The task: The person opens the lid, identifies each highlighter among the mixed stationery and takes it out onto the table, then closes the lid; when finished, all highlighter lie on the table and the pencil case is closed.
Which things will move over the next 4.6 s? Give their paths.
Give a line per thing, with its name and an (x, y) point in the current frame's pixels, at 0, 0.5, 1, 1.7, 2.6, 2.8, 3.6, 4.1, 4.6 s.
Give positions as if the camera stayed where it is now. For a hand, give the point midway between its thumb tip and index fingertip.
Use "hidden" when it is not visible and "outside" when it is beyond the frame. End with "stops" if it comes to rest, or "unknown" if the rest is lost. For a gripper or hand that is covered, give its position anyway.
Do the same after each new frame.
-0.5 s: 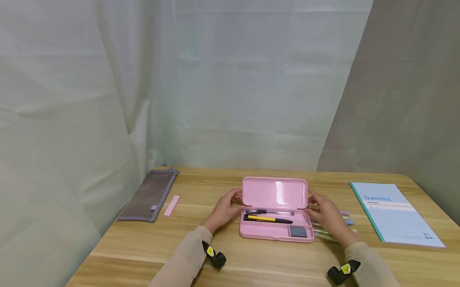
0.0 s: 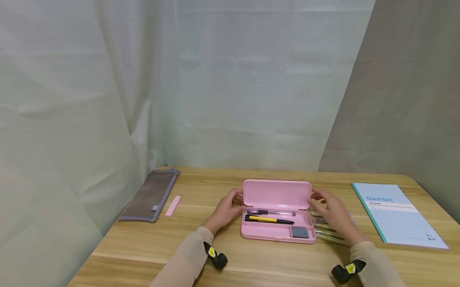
pink plastic pencil case: (277, 212) (278, 214) (277, 216) (278, 220) stops
left hand: (238, 201) (239, 203) (239, 203) (242, 207) (255, 222) stops
right hand: (302, 195) (303, 188) (300, 193) (302, 201) (297, 221) (293, 225) (288, 226) stops

